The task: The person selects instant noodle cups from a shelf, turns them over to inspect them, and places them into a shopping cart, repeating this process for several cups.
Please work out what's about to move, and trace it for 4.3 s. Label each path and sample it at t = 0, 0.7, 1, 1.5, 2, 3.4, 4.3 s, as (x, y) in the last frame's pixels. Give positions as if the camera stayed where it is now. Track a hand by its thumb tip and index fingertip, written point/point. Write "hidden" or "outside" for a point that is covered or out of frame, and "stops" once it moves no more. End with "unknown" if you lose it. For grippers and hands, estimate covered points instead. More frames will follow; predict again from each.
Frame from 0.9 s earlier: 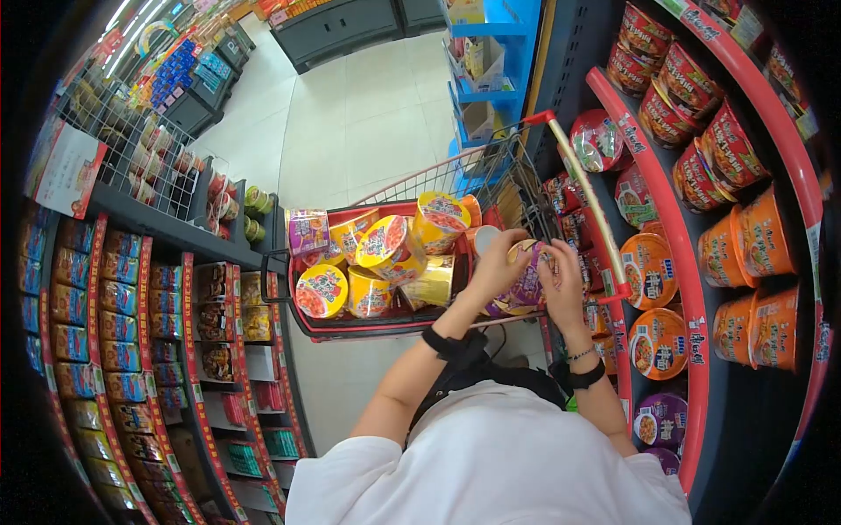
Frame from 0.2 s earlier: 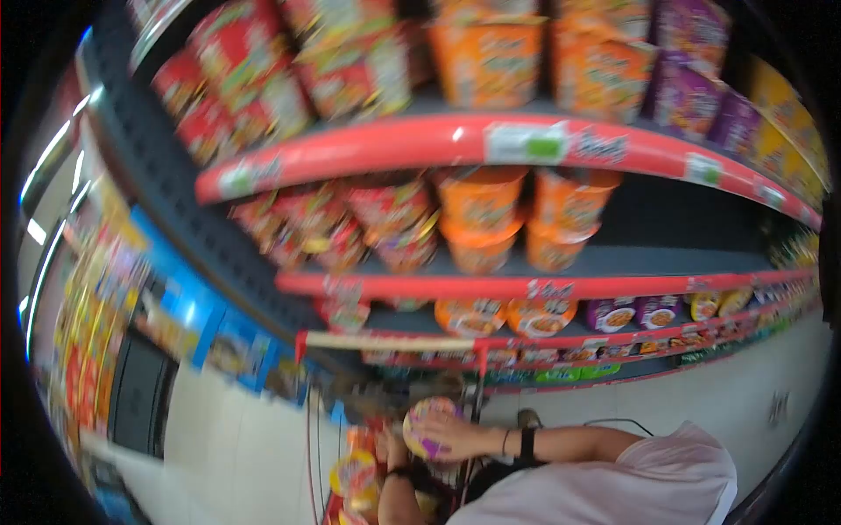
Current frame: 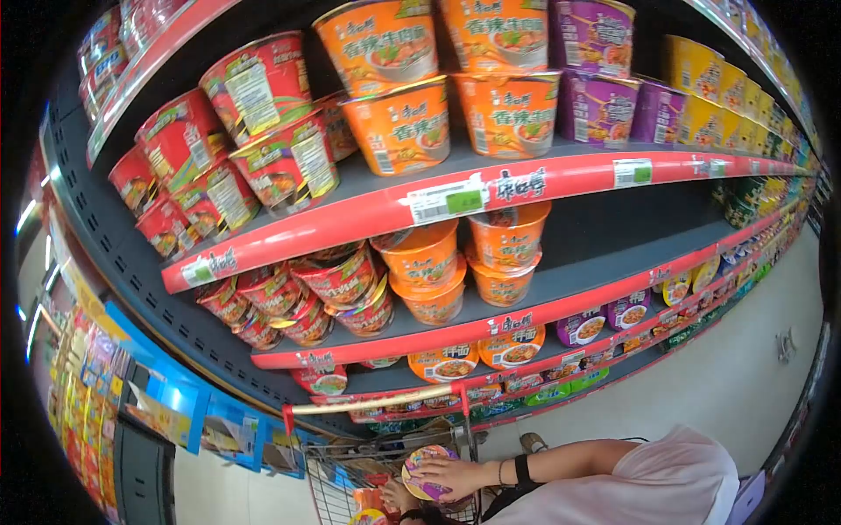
orange noodle cup: hidden (373, 486) (356, 485) (399, 449) (443, 426) (502, 301) (508, 265)
stack of two orange noodle cups: (507, 252) (507, 252) (507, 252) (507, 252) (507, 252) (496, 231) (487, 215)
left hand: (406, 481)/(389, 477) (392, 485)/(357, 474) (379, 478)/(327, 484) (423, 478)/(368, 482) (462, 458)/(411, 453) (540, 328)/(473, 316) (527, 306)/(479, 288)
right hand: (441, 497)/(412, 478) (441, 499)/(415, 480) (436, 498)/(418, 482) (434, 431)/(418, 409) (476, 406)/(454, 380) (506, 242)/(492, 241) (564, 250)/(559, 234)

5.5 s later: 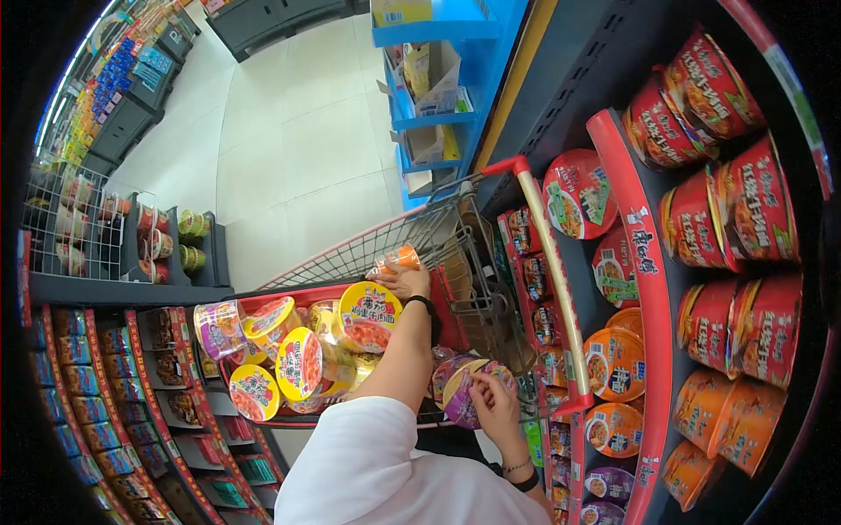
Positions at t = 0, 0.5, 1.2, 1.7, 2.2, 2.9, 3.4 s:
orange noodle cup: (397, 264) (405, 257) (446, 330) outside outside (720, 506) (711, 523)
left hand: (421, 265)/(383, 262) (434, 259)/(392, 249) (397, 357)/(401, 305) outside/(621, 487) outside/(716, 498) (702, 505)/(729, 472) (583, 479)/(589, 467)
right hand: (474, 390)/(475, 376) (472, 391)/(475, 378) (517, 440)/(523, 420) outside/(669, 496) outside/(704, 523) (692, 504)/(717, 498) (593, 506)/(618, 495)

